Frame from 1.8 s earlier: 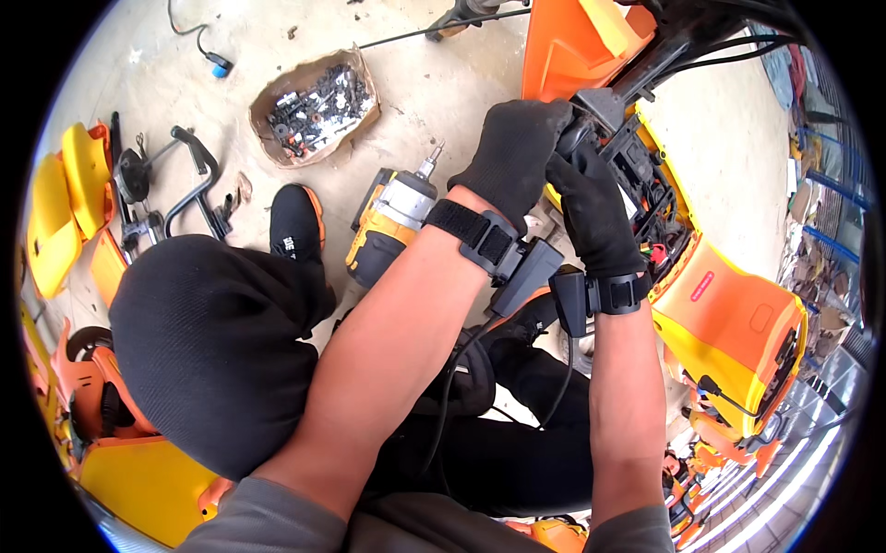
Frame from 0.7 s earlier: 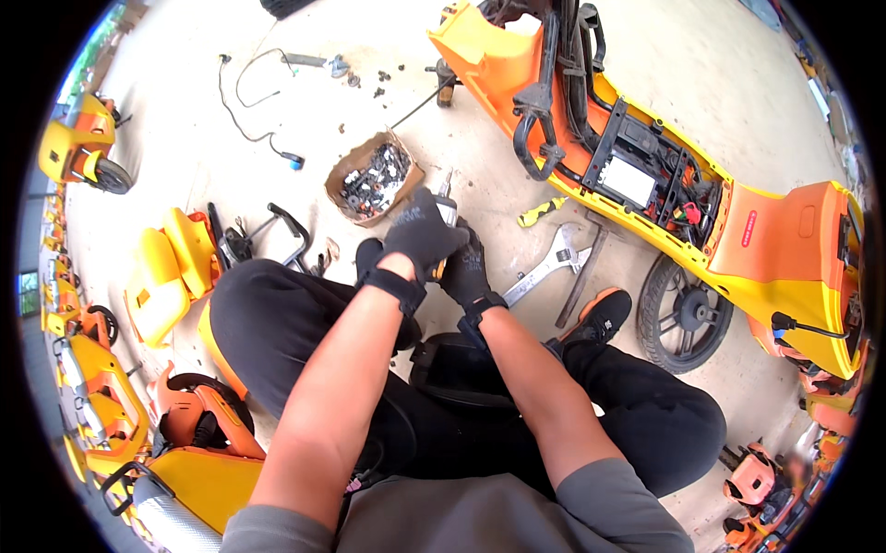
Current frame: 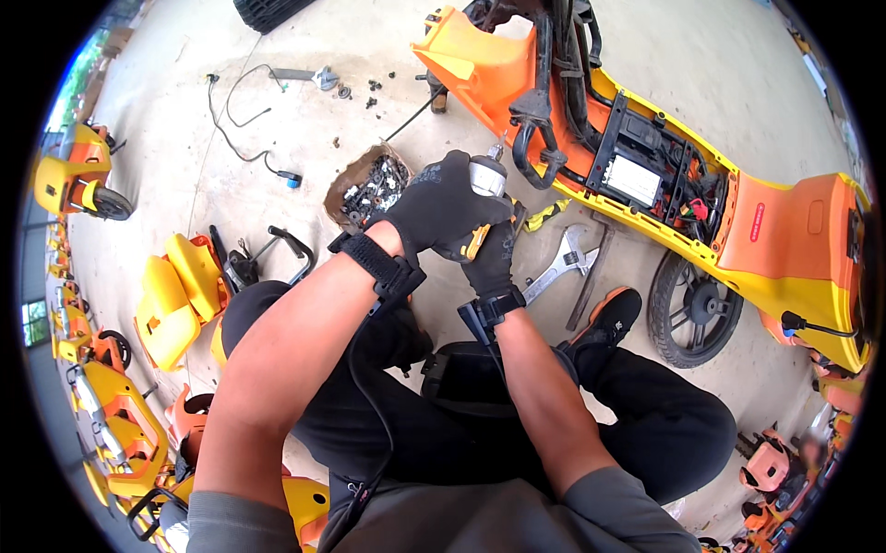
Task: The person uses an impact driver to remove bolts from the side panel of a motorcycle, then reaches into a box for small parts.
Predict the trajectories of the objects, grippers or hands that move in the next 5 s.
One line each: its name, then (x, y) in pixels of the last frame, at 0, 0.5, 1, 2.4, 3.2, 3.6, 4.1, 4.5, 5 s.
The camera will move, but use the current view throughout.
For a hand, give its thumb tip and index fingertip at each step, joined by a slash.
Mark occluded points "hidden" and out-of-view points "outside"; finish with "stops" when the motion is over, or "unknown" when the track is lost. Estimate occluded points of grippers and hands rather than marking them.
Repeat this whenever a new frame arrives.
yellow and black impact driver: (480, 196) (449, 199) (430, 193) (452, 216) (466, 206) (457, 205) (476, 210) (497, 232) (489, 224)
left hand: (509, 216)/(465, 181) (472, 220)/(448, 204) (426, 194)/(419, 182) (567, 189)/(530, 169) (575, 179)/(538, 159) (602, 209)/(562, 165) (421, 196)/(427, 187) (521, 190)/(533, 196) (509, 181)/(520, 183)
right hand: (500, 203)/(478, 189) (436, 222)/(468, 196) (445, 210)/(438, 198) (469, 238)/(478, 211) (494, 244)/(504, 221) (476, 224)/(484, 204) (454, 229)/(483, 189) (490, 248)/(504, 219) (533, 221)/(500, 210)

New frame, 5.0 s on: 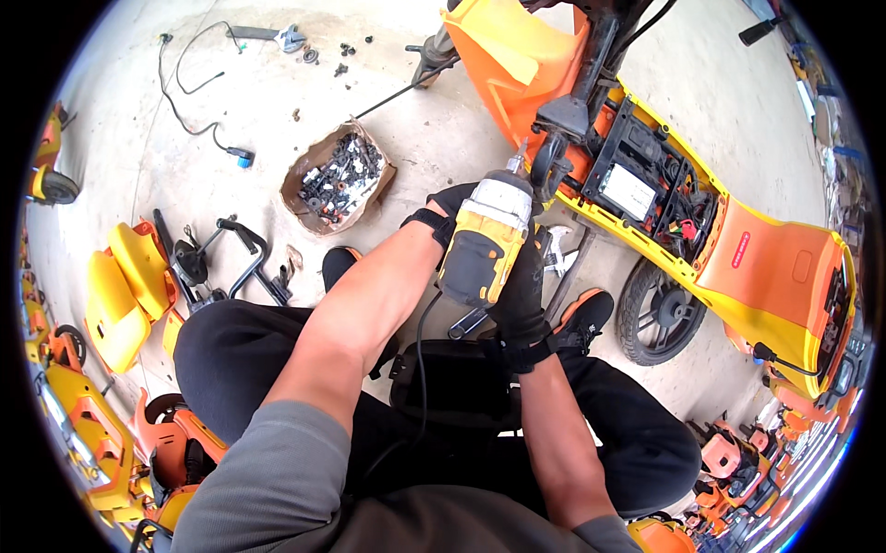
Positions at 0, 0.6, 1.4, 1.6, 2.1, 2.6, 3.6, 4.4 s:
yellow and black impact driver: (486, 239) (487, 230) (483, 225) (485, 225) (486, 225) (487, 224) (481, 214) (479, 198)
left hand: (505, 185)/(519, 189) (506, 184)/(526, 183) (505, 184)/(529, 185) (506, 184)/(530, 184) (508, 181)/(530, 183) (510, 178)/(531, 182) (442, 172)/(444, 174) (512, 237)/(485, 204)
right hand: (527, 230)/(487, 212) (523, 228)/(485, 208) (522, 216)/(488, 191) (524, 216)/(491, 194) (530, 219)/(487, 193) (524, 218)/(490, 197) (495, 215)/(495, 190) (502, 197)/(489, 170)

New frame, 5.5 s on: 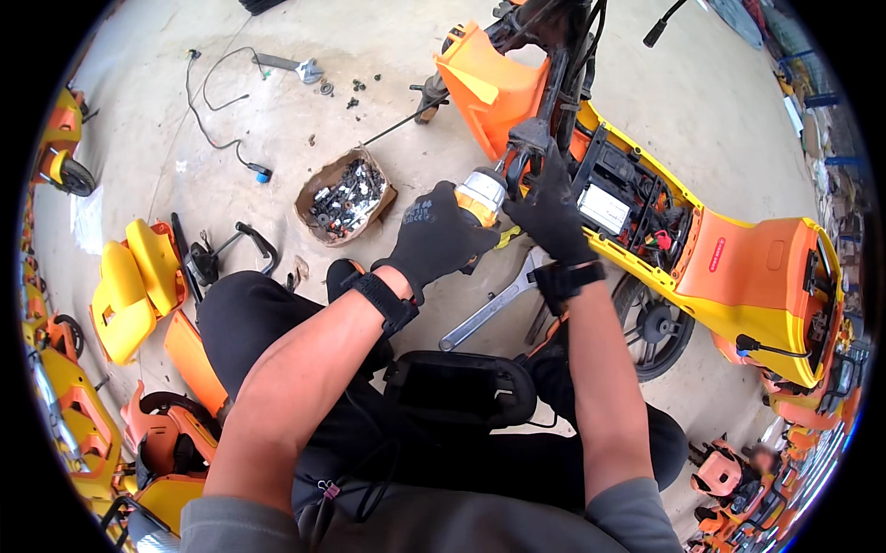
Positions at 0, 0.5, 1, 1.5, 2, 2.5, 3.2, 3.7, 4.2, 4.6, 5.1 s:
yellow and black impact driver: (475, 206) (478, 207) (479, 207) (477, 205) (438, 224) (443, 208) (408, 207) (437, 212) (445, 219) (454, 218) (463, 221)
left hand: (494, 236)/(459, 207) (501, 239)/(464, 212) (498, 237)/(467, 210) (497, 236)/(461, 211) (465, 254)/(431, 235) (410, 290)/(423, 244) (445, 247)/(440, 232) (464, 253)/(459, 243) (471, 252)/(468, 232) (477, 245)/(476, 224) (484, 250)/(483, 226)
right hand: (509, 197)/(550, 143) (504, 176)/(546, 150) (503, 177)/(547, 146) (502, 185)/(547, 149) (457, 287)/(469, 243) (425, 276)/(434, 238) (492, 200)/(560, 162) (504, 183)/(544, 144) (510, 185)/(537, 159) stops

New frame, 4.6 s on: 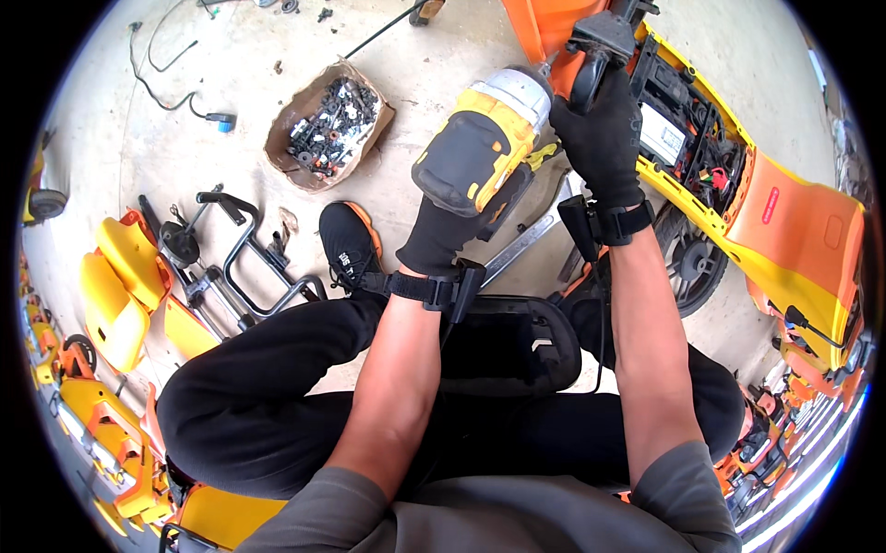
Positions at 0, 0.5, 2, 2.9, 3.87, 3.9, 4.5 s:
yellow and black impact driver: (482, 144) (494, 146) (488, 129) (501, 148) stops
left hand: (515, 180)/(514, 151) (524, 185)/(522, 153) (522, 178)/(518, 143) (535, 185)/(530, 150) stops

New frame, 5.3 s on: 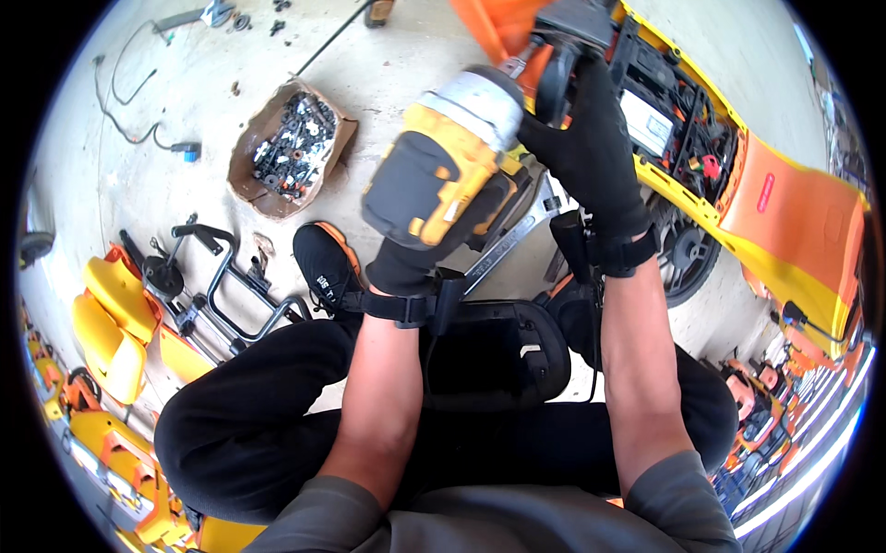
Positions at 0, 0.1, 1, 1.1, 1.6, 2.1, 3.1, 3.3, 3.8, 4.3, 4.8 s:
yellow and black impact driver: (443, 158) (429, 152) (400, 133) (397, 133) (413, 138) (414, 140) (424, 147) (425, 147) (419, 147) (453, 170) (468, 178)
left hand: (492, 190)/(483, 150) (486, 189)/(479, 156) (451, 188)/(478, 164) (451, 187)/(476, 162) (479, 180)/(464, 149) (482, 177)/(470, 155) (480, 185)/(472, 155) (473, 187)/(467, 157) (462, 178)/(457, 142) (487, 197)/(485, 161) (494, 197)/(502, 155)
right hand: (510, 116)/(562, 51) (510, 131)/(555, 47) (468, 165)/(526, 105) (464, 165)/(519, 107) (490, 160)/(523, 104) (504, 142)/(553, 84) (521, 95)/(571, 42) (519, 95)/(572, 43) (520, 96)/(570, 43) (519, 106)/(577, 47) (519, 105)/(579, 47)

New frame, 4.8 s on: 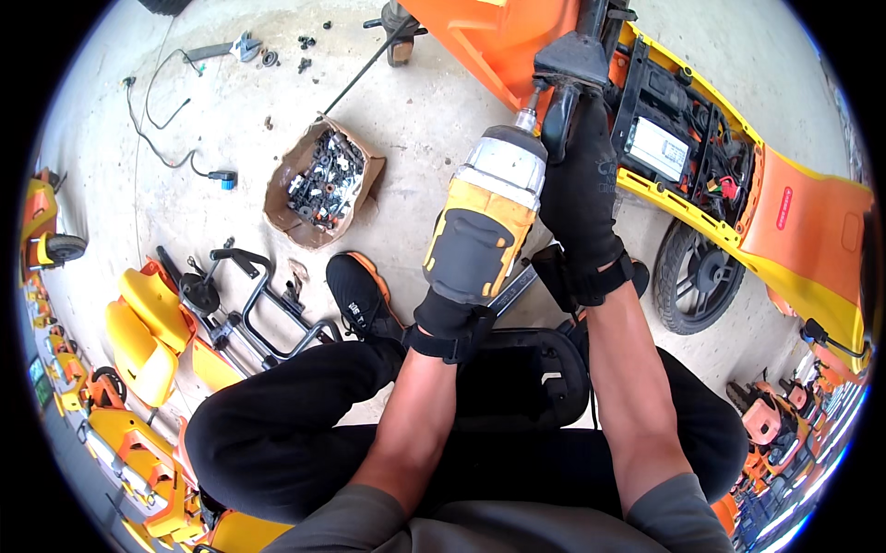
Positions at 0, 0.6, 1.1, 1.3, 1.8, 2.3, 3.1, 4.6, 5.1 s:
yellow and black impact driver: (486, 216) (491, 220) (490, 221) (486, 221) (489, 221) (489, 218) (476, 213) (438, 194) (452, 199)
left hand: (511, 233)/(518, 193) (518, 228)/(521, 183) (514, 226)/(524, 185) (509, 235)/(509, 204) (514, 231)/(522, 191) (518, 238)/(519, 195) (502, 230)/(501, 191) (491, 218)/(481, 197) (491, 225)/(492, 195)

